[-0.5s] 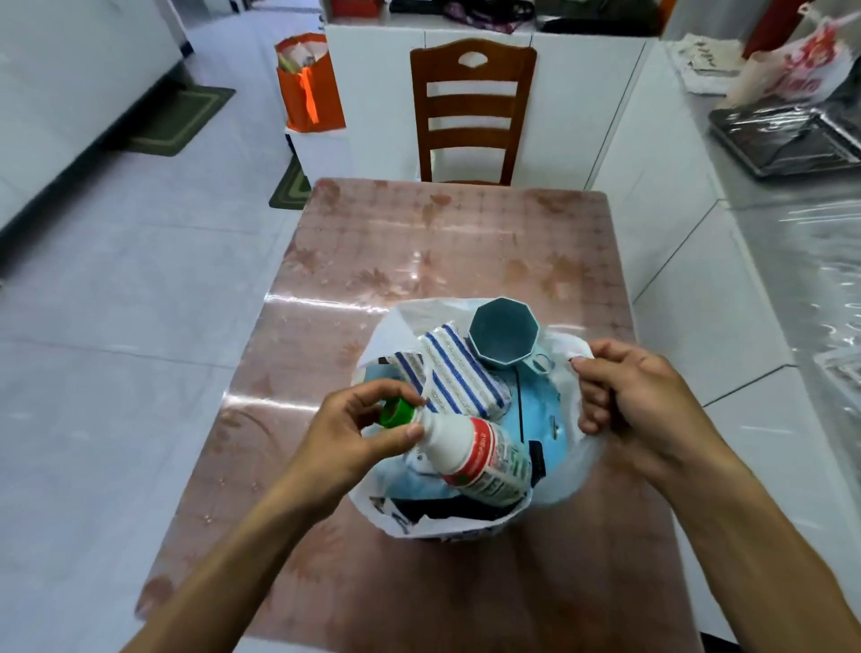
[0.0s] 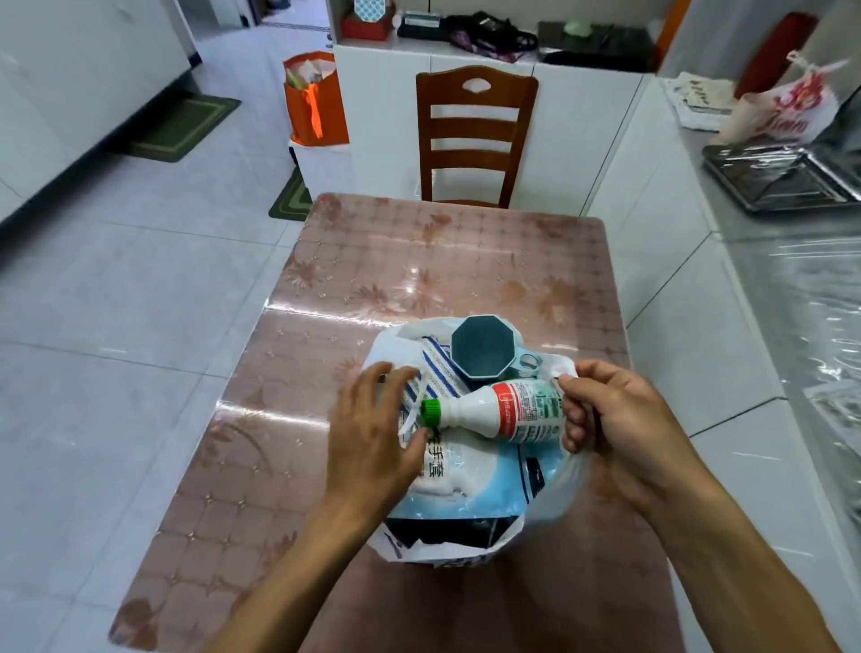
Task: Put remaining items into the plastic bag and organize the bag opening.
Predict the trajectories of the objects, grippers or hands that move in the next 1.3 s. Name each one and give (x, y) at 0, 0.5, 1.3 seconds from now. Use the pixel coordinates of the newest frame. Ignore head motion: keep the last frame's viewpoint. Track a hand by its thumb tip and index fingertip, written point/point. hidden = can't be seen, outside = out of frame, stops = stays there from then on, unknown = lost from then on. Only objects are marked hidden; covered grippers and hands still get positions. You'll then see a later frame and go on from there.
white bottle with green cap: (499, 411) (492, 407) (487, 283)
white plastic shopping bag: (471, 444) (456, 442) (448, 310)
left hand: (423, 435)/(414, 382) (367, 403)/(380, 408) (363, 224)/(383, 230)
right hand: (557, 379)/(546, 374) (554, 371)/(543, 363) (567, 254)/(559, 234)

